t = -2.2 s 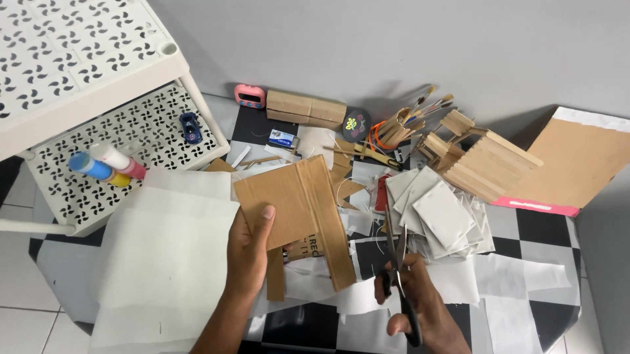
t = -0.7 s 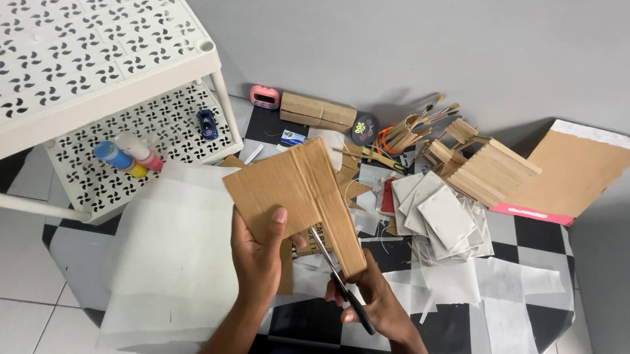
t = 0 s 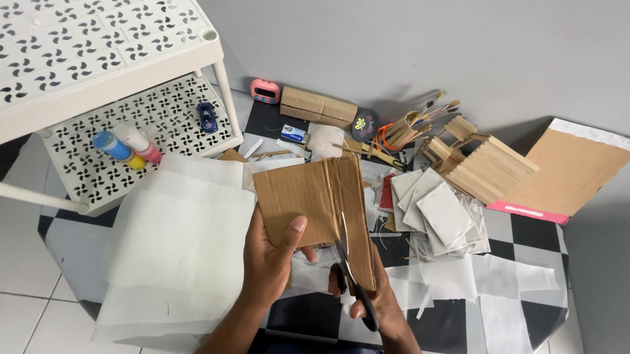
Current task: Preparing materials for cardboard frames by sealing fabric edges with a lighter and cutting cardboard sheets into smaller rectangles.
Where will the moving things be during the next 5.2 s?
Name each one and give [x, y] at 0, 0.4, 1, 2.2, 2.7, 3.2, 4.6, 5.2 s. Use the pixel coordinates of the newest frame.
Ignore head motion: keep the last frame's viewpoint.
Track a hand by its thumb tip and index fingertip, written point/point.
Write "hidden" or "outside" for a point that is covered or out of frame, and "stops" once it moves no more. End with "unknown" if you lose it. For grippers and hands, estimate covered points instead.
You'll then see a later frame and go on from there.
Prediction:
brown cardboard rectangle: [303, 204] [306, 205] [303, 207] [292, 206] [308, 214] [306, 215] [316, 213] [321, 219]
black-handled scissors: [348, 267] [349, 266] [346, 265] [340, 259] [346, 261] [345, 258] [352, 249] [356, 243]
left hand: [300, 220]/[293, 201] [304, 223]/[297, 207] [303, 225]/[292, 203] [296, 224]/[285, 205] [308, 233]/[300, 220] [308, 235]/[298, 217] [321, 229]/[313, 219] [325, 234]/[318, 221]
right hand: [352, 311]/[343, 241] [356, 309]/[333, 260] [349, 310]/[329, 267] [344, 308]/[327, 250] [341, 304]/[329, 265] [340, 300]/[332, 270] [349, 288]/[341, 269] [352, 282]/[344, 264]

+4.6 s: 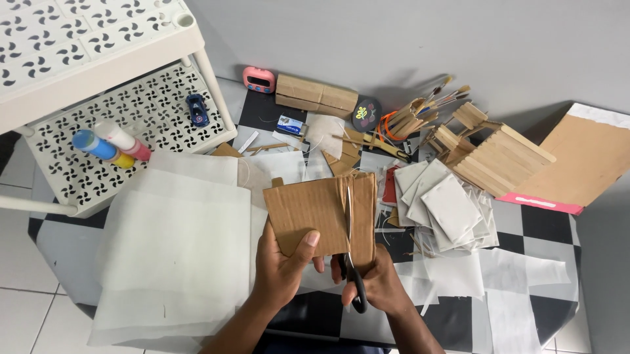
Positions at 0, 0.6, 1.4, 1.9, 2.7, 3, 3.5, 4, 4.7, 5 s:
brown cardboard rectangle: [311, 216] [317, 223] [326, 232] [323, 230] [322, 232] [319, 232] [301, 217] [284, 206] [278, 201] [278, 198]
black-handled scissors: [350, 254] [355, 247] [366, 240] [362, 234] [361, 235] [359, 229] [386, 216] [348, 183] [501, 212] [363, 239]
wide cardboard offcut strip: hidden hidden hidden hidden hidden [379, 222] [406, 210] [367, 217] [386, 205] [386, 205]
left hand: [316, 235]/[308, 222] [321, 240]/[314, 225] [330, 250]/[325, 228] [328, 248]/[322, 233] [327, 250]/[321, 234] [324, 249]/[318, 232] [304, 235]/[297, 213] [289, 222]/[281, 200] [281, 224]/[277, 203] [282, 224]/[275, 205]
right hand: [347, 298]/[340, 274] [351, 291]/[343, 268] [367, 291]/[347, 235] [362, 285]/[346, 257] [356, 287]/[348, 249] [355, 270]/[365, 253] [378, 266]/[388, 193] [358, 248]/[377, 181] [444, 229]/[468, 190] [355, 253]/[356, 219]

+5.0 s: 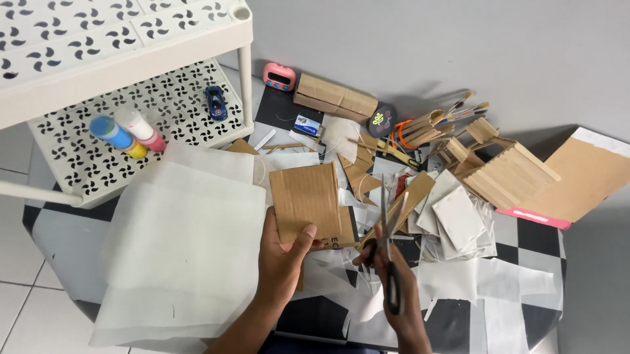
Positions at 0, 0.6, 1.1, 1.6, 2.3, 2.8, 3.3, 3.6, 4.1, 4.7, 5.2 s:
brown cardboard rectangle: [305, 202] [326, 192] [329, 185] [335, 190] [336, 194] [334, 194] [333, 195] [337, 199] [339, 205] [344, 209] [345, 218]
black-handled scissors: [385, 246] [364, 245] [380, 249] [376, 258] [375, 258] [372, 255] [369, 255] [372, 254] [374, 251] [376, 247] [378, 246]
left hand: [312, 228]/[300, 208] [343, 225]/[317, 201] [349, 220]/[320, 193] [354, 226]/[326, 197] [356, 230]/[329, 204] [353, 230]/[328, 201] [354, 231]/[328, 198] [358, 236]/[330, 201] [358, 242]/[330, 201] [362, 245]/[341, 220] [364, 253]/[341, 219]
right hand: [377, 259]/[379, 226] [365, 275]/[362, 234] [374, 283]/[361, 254] [385, 300]/[348, 250] [385, 302]/[346, 247] [378, 297]/[344, 247] [374, 292]/[342, 246] [375, 292]/[347, 241] [373, 291]/[358, 284] [375, 288]/[353, 271] [375, 288]/[358, 273]

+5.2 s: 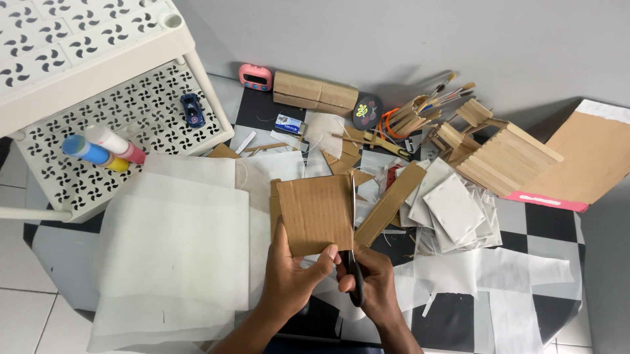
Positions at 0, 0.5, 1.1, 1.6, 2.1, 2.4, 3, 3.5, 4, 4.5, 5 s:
brown cardboard rectangle: [316, 214] [319, 220] [319, 223] [322, 227] [305, 213] [303, 225] [327, 228] [285, 202] stops
black-handled scissors: [352, 242] [356, 244] [355, 242] [359, 241] [376, 227] [381, 241] [400, 233] [355, 258] [344, 263] [343, 261] [341, 256]
left hand: [335, 250]/[314, 216] [336, 255]/[316, 222] [335, 256]/[316, 224] [338, 259]/[318, 224] [313, 244]/[303, 216] [300, 252]/[299, 232] [326, 278]/[314, 226] [312, 229]/[322, 235] [316, 232]/[327, 242] [316, 233]/[329, 241] [314, 231]/[329, 237]
right hand: [344, 285]/[337, 269] [347, 285]/[342, 273] [346, 288]/[345, 274] [348, 284]/[352, 274] [357, 254]/[357, 216] [372, 288]/[361, 234] [363, 250]/[370, 228] [344, 301]/[337, 240] [336, 308]/[323, 246] [335, 307]/[321, 247] [332, 298]/[322, 247]

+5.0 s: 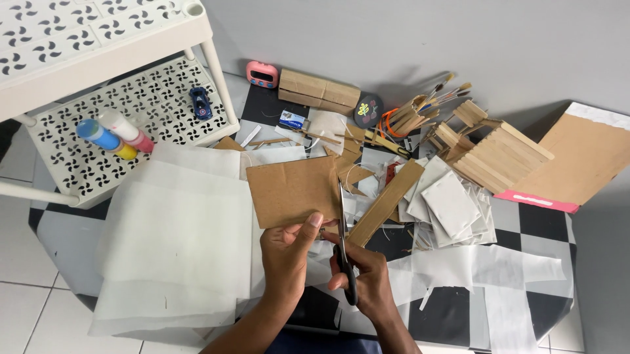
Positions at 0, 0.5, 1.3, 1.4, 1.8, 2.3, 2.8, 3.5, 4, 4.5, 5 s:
brown cardboard rectangle: [293, 192] [294, 194] [298, 204] [302, 204] [303, 206] [308, 212] [313, 217] [322, 224] [322, 229] [303, 215] [271, 199]
black-handled scissors: [343, 244] [343, 243] [346, 244] [349, 245] [347, 244] [350, 244] [354, 242] [362, 237] [397, 228] [371, 225] [386, 228]
left hand: [319, 214]/[332, 223] [321, 219]/[331, 222] [323, 226]/[331, 231] [326, 229]/[333, 233] [327, 231]/[333, 234] [329, 236]/[332, 232] [332, 240]/[333, 239] [339, 249]/[345, 250] [316, 258]/[316, 254] [299, 238]/[298, 230] [262, 221]/[258, 214]
right hand: [333, 282]/[324, 236] [331, 278]/[326, 236] [338, 287]/[323, 236] [338, 286]/[326, 237] [335, 285]/[326, 237] [338, 289]/[328, 254] [339, 284]/[331, 255] [346, 271]/[344, 258] [358, 246]/[366, 222] [341, 252]/[365, 221] [365, 245]/[388, 225]

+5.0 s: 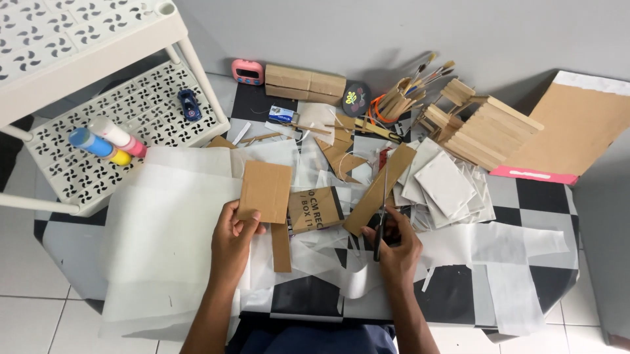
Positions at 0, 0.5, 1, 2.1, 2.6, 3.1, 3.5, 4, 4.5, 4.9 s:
brown cardboard rectangle: [265, 192] [251, 193] [252, 201] [238, 207] [241, 209] [241, 212] [325, 255] [187, 207] [178, 223] [315, 198]
black-handled scissors: [382, 211] [391, 217] [387, 211] [359, 172] [340, 160] stops
irregular white fabric piece: [490, 250] [490, 250] [490, 250] [490, 250] [490, 250] [447, 224] [372, 224] [313, 217] [303, 205] [279, 194]
left hand: [257, 213]/[254, 207] [243, 219]/[227, 198] [253, 225]/[235, 204] [247, 220]/[243, 216] [248, 224]/[245, 220] [246, 227]/[244, 218] [321, 254]/[325, 252] [203, 221]/[194, 218] [187, 242]/[185, 232] [299, 235]/[298, 221]
right hand: [362, 231]/[385, 209] [362, 229]/[388, 210] [367, 223]/[397, 207] [367, 229]/[378, 206] [361, 243]/[364, 220] [420, 220]/[419, 217] [320, 187]/[314, 170] [352, 232]/[354, 198] [342, 203]/[345, 181] [334, 204]/[335, 183]

